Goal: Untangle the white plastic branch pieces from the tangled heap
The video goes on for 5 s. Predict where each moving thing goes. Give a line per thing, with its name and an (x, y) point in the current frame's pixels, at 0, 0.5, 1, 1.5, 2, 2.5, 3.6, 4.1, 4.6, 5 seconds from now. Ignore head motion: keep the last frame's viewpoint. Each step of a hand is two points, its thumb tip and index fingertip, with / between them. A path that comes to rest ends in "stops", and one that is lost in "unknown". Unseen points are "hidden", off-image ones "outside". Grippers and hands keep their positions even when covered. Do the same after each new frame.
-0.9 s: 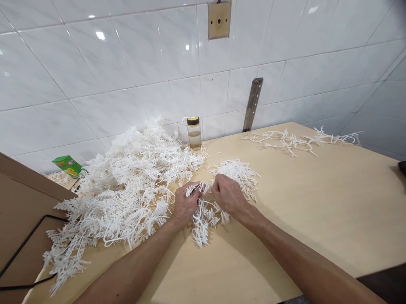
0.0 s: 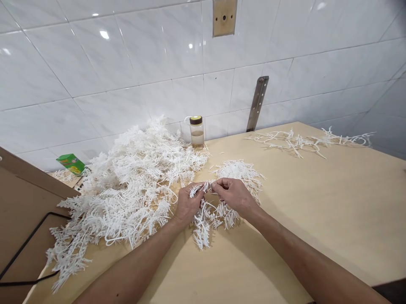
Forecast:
left hand: (206, 188)/(207, 190) (202, 191)/(206, 186) (205, 188)/(205, 190) (208, 188)/(205, 195) (207, 188)/(206, 192) (205, 192)/(208, 190) (208, 191)/(209, 196) (210, 190)/(205, 199) (210, 190)/(207, 198) (209, 193)/(201, 203)
right hand: (213, 186)/(212, 192) (216, 190)/(216, 195) (224, 178)/(221, 177) (211, 190)/(207, 188) (214, 189)/(212, 193) (223, 185)/(221, 188) (214, 190)/(208, 189) (213, 187)/(211, 191) stops

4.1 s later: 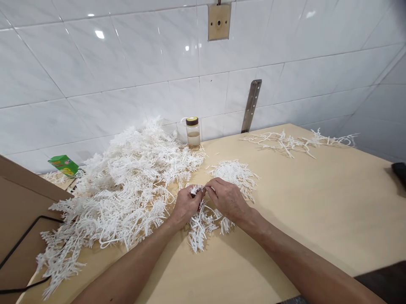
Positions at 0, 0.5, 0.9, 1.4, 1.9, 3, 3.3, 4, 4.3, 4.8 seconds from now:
left hand: (206, 190)/(201, 199) (206, 190)/(203, 198) (205, 193)/(197, 203) (209, 194)/(196, 201) (211, 193)/(201, 202) (205, 185)/(202, 194) (202, 182)/(202, 191) (207, 191)/(206, 191) (209, 192)/(206, 185) (201, 187)/(199, 186)
right hand: (209, 187)/(207, 191) (208, 189)/(207, 195) (207, 190)/(207, 194) (214, 183)/(213, 187) (208, 189)/(205, 188) (225, 174)/(226, 170) (208, 186)/(206, 182) (209, 190)/(211, 195) (210, 183)/(213, 189) (211, 179)/(215, 187)

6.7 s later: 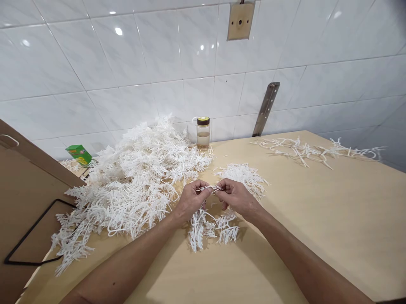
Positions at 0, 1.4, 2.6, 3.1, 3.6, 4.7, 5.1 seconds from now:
white plastic leafy branch: (209, 220) (210, 216) (211, 220) (211, 222) (210, 222) (210, 229) (210, 223)
left hand: (215, 189)/(212, 191) (216, 187)/(213, 194) (217, 189)/(213, 198) (217, 190)/(211, 199) (217, 191)/(214, 197) (224, 200)/(214, 194) (220, 195)/(215, 191)
right hand: (215, 192)/(216, 193) (216, 194)/(216, 199) (217, 193)/(218, 198) (234, 181)/(229, 179) (218, 190)/(215, 191) (218, 196)/(210, 196) (219, 190)/(219, 195)

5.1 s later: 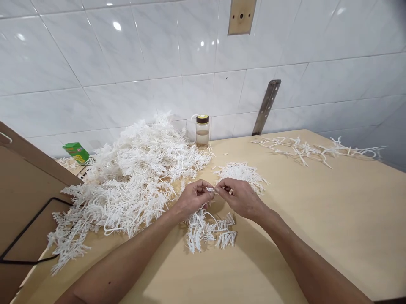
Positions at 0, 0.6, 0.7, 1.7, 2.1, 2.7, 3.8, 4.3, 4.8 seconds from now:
white plastic leafy branch: (208, 222) (208, 218) (208, 218) (207, 214) (208, 216) (206, 218) (207, 217) (207, 217) (207, 222)
left hand: (218, 194)/(213, 190) (214, 188)/(209, 189) (214, 188)/(210, 191) (212, 188)/(209, 193) (213, 188)/(210, 193) (213, 190)/(211, 196) (215, 190)/(210, 197) (214, 189)/(211, 196) (215, 191)/(210, 200)
right hand: (218, 189)/(217, 194) (216, 184)/(218, 192) (216, 184)/(217, 192) (226, 180)/(227, 182) (215, 188)/(215, 189) (217, 193)/(215, 194) (218, 186)/(214, 185) (214, 189)/(214, 191) (217, 191)/(217, 195)

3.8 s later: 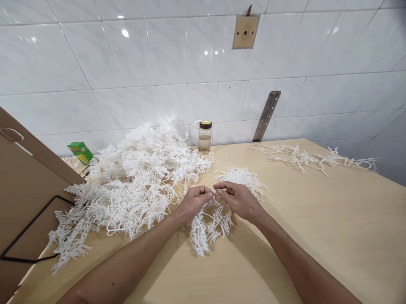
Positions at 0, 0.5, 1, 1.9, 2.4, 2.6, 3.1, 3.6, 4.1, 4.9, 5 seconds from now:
left hand: (218, 193)/(213, 201) (216, 193)/(213, 199) (218, 195)/(213, 204) (221, 195)/(215, 203) (221, 198)/(214, 205) (220, 194)/(217, 198) (217, 194)/(215, 189) (214, 188)/(214, 197) (224, 204)/(221, 204) (213, 193)/(216, 198) (214, 193)/(216, 195)
right hand: (220, 190)/(216, 189) (217, 193)/(216, 195) (219, 195)/(219, 199) (219, 194)/(214, 195) (223, 192)/(218, 194) (232, 183)/(231, 186) (219, 188)/(220, 194) (227, 180)/(230, 188) (228, 178)/(228, 187) (217, 193)/(221, 200) (218, 190)/(223, 197)

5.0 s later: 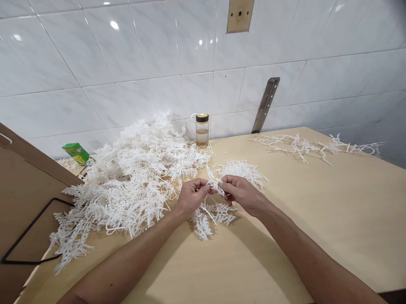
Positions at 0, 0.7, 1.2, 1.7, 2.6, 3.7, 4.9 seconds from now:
left hand: (213, 187)/(214, 190) (214, 184)/(208, 192) (217, 187)/(213, 190) (216, 188)/(214, 191) (219, 189)/(208, 197) (216, 184)/(213, 191) (216, 183)/(207, 196)
right hand: (217, 184)/(222, 191) (217, 192)/(220, 192) (218, 190)/(219, 190) (218, 186)/(219, 183) (221, 187)/(217, 188) (215, 187)/(216, 189) (229, 178)/(231, 180)

